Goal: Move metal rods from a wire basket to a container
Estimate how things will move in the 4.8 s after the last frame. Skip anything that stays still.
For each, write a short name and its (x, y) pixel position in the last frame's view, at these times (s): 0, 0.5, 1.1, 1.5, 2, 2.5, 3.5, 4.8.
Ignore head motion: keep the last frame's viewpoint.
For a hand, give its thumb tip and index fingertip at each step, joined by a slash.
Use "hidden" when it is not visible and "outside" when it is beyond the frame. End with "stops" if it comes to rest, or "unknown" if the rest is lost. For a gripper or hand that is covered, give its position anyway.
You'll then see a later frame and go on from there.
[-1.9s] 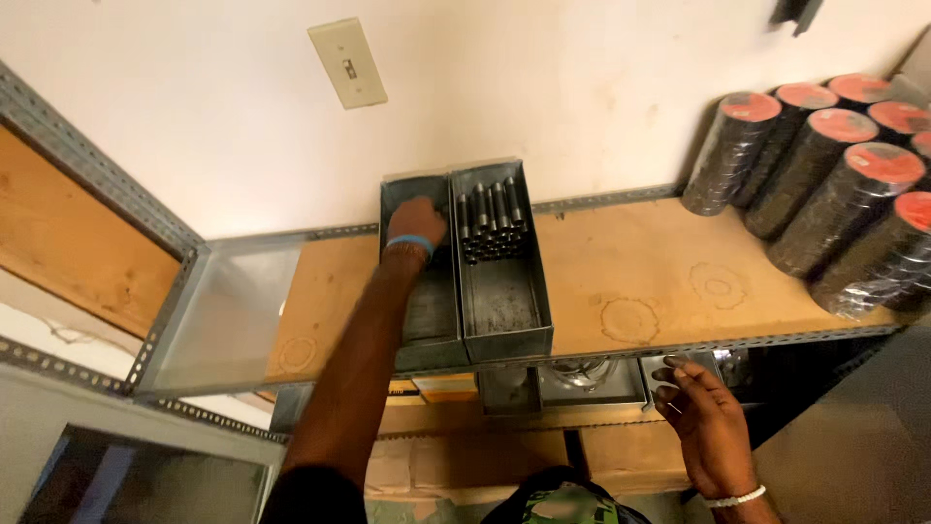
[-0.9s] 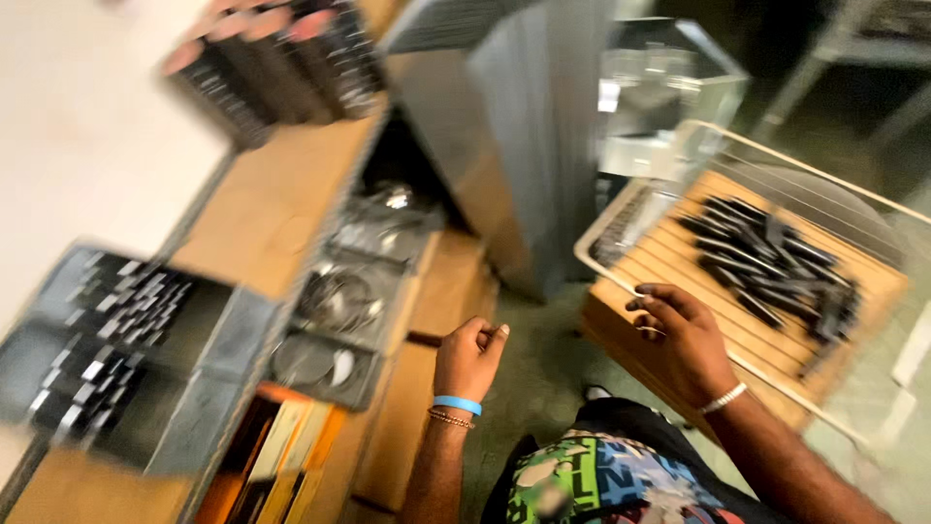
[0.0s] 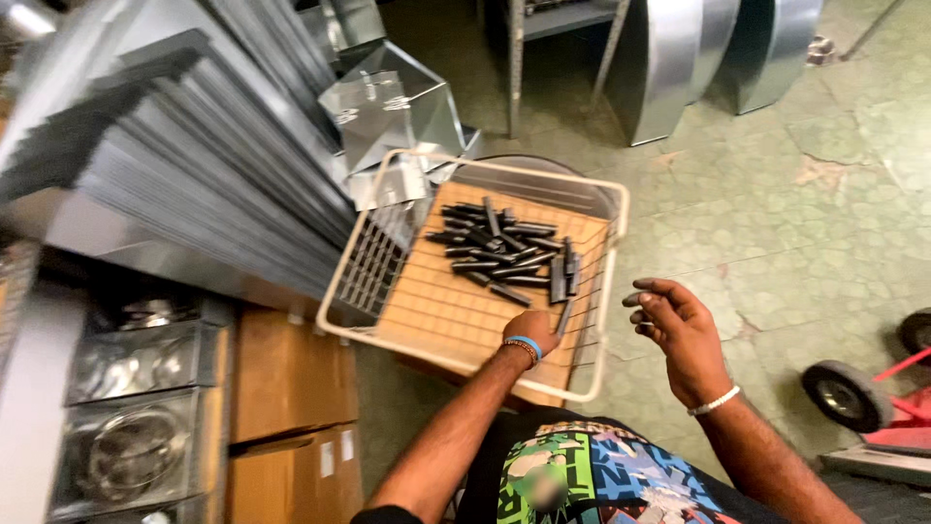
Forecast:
short black metal rod: (564, 316) (567, 314) (353, 351) outside outside hidden hidden hidden
left hand: (556, 334)/(544, 336) (566, 332)/(555, 328) (363, 348)/(363, 366) outside outside outside outside (512, 301)/(516, 302)
right hand: (642, 299)/(637, 284) (737, 303)/(728, 292) (508, 285)/(505, 278) (336, 331)/(335, 320) (158, 398)/(147, 376) (24, 373)/(12, 369) (139, 374)/(130, 360) (615, 283)/(610, 269)

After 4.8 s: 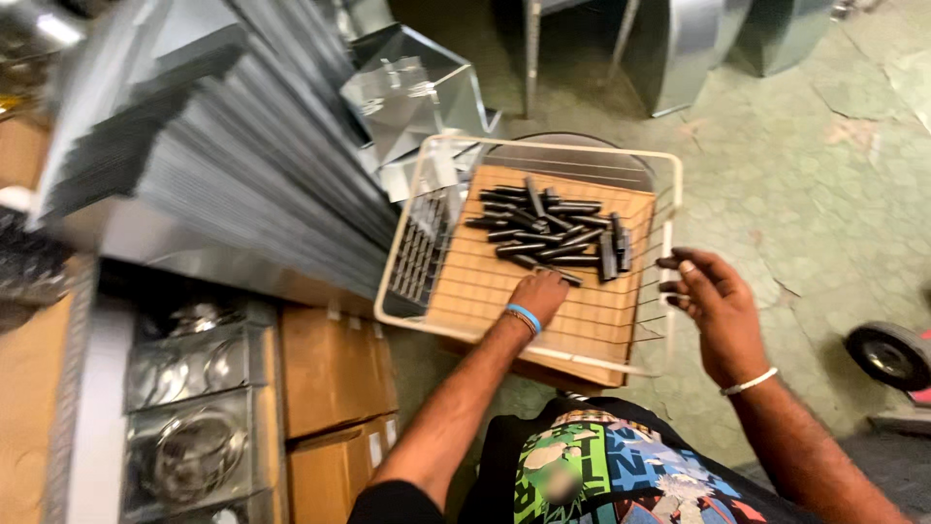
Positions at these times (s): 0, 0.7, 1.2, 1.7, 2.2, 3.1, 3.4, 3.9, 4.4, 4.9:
short black metal rod: (561, 275) (561, 285) (429, 275) outside outside hidden hidden hidden hidden hidden
left hand: (556, 291)/(559, 292) (555, 275)/(552, 277) (437, 291)/(421, 284) outside outside outside outside (141, 506)/(142, 481) (293, 423)/(323, 407) (306, 437)/(344, 420)
right hand: (684, 270)/(675, 256) (731, 260)/(718, 248) (600, 227)/(588, 211) (362, 359)/(346, 333) (171, 469)/(157, 450) (39, 463)/(27, 454) (77, 410)/(66, 397) (347, 340)/(348, 312) (519, 280)/(530, 257) (544, 253)/(545, 236)

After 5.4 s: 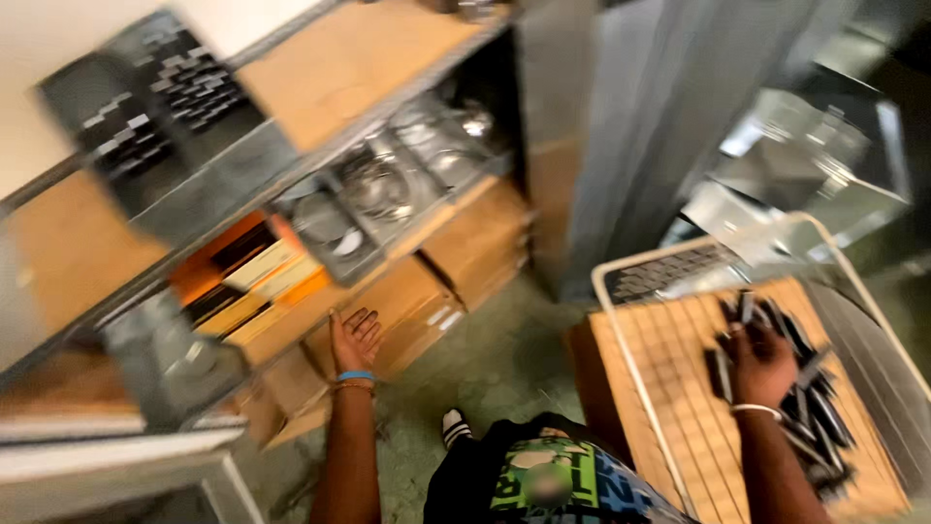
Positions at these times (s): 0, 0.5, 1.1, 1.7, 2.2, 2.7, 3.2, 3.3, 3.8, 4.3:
short black metal rod: (746, 313) (547, 219) (295, 98) (164, 75) hidden hidden hidden hidden hidden hidden
short black metal rod: hidden hidden hidden hidden hidden hidden (705, 357) (705, 357) (684, 353) (670, 312)
left hand: (329, 313)/(367, 308) (160, 360)/(208, 324) outside/(47, 361) outside/(56, 351) (73, 358)/(127, 327) (359, 274)/(372, 285) (472, 265)/(481, 278) (488, 265)/(497, 279) (484, 276)/(490, 292) (389, 260)/(408, 274)
right hand: (735, 325)/(744, 320) (550, 230)/(549, 233) (296, 104)/(304, 102) (152, 68)/(176, 50) (182, 14)/(182, 10) (644, 262)/(661, 249) (726, 385)/(739, 386) (699, 370)/(719, 370) (685, 367)/(702, 358) (669, 324)/(679, 315)

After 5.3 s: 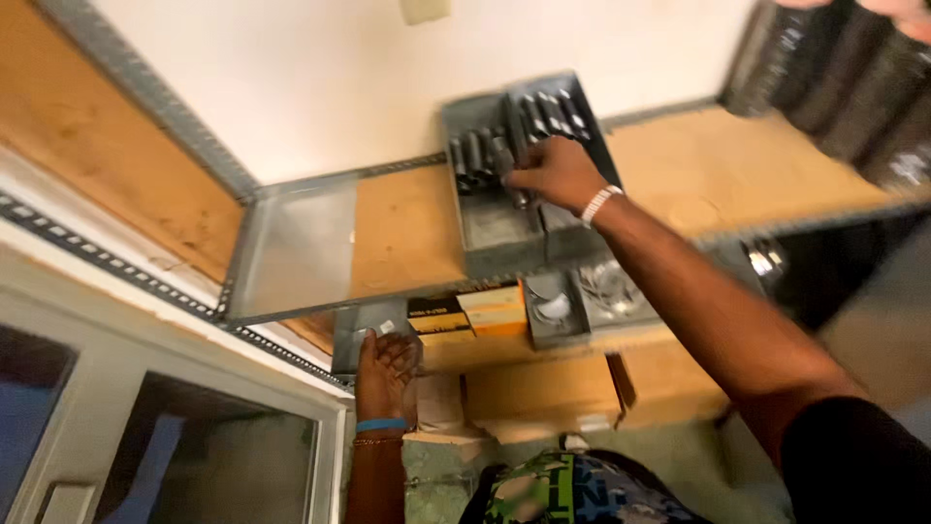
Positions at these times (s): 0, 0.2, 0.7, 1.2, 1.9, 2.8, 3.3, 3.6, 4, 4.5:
short black metal rod: (509, 172) (465, 156) (457, 151) hidden hidden hidden hidden hidden hidden hidden
short black metal rod: outside outside outside outside outside outside outside (819, 327) (623, 140) hidden
left hand: (368, 333)/(396, 336) (347, 331)/(379, 336) (334, 361)/(367, 359) (511, 351)/(527, 372) (732, 443)/(733, 468) (713, 423)/(710, 444) (551, 362)/(558, 366) (462, 334)/(476, 335) (424, 303)/(441, 306) (411, 302)/(429, 305)
right hand: (509, 180)/(540, 185) (464, 164)/(487, 155) (459, 141)/(473, 137) (730, 315)/(734, 303) outside outside outside (789, 324)/(800, 305) (610, 148)/(620, 156) (565, 112)/(564, 107)

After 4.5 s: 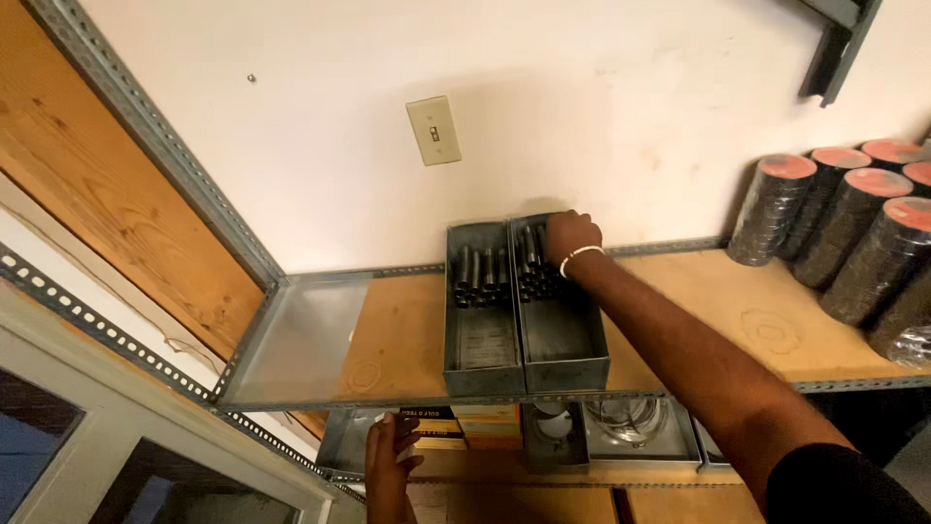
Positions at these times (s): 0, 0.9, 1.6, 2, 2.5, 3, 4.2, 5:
short black metal rod: hidden hidden hidden hidden outside outside (539, 229) hidden
left hand: (382, 413)/(402, 416) (576, 510)/(587, 514) outside outside outside (483, 523)/outside (395, 435)/(416, 440) (566, 460)/(581, 480)
right hand: (559, 240)/(559, 235) outside outside outside outside outside (552, 221)/(561, 217) outside

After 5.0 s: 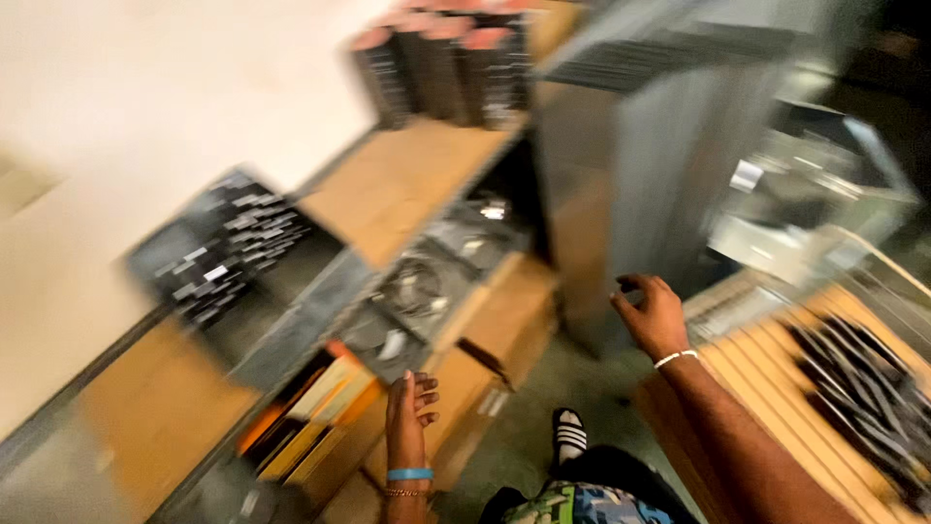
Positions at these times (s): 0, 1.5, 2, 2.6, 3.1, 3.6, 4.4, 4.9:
short black metal rod: hidden (805, 334) (605, 289) (304, 221) hidden hidden hidden hidden
left hand: (405, 376)/(427, 378) (538, 353)/(550, 361) (337, 421)/(349, 414) (100, 441)/(134, 430) (112, 446)/(145, 432) (202, 421)/(231, 408) (490, 323)/(501, 329) (594, 324)/(590, 333)
right hand: (615, 296)/(618, 281) (803, 347)/(808, 338) (604, 293)/(606, 283) (301, 223)/(312, 211) (219, 214)/(227, 217) (380, 207)/(368, 197) (780, 375)/(802, 359) (764, 334)/(786, 319)

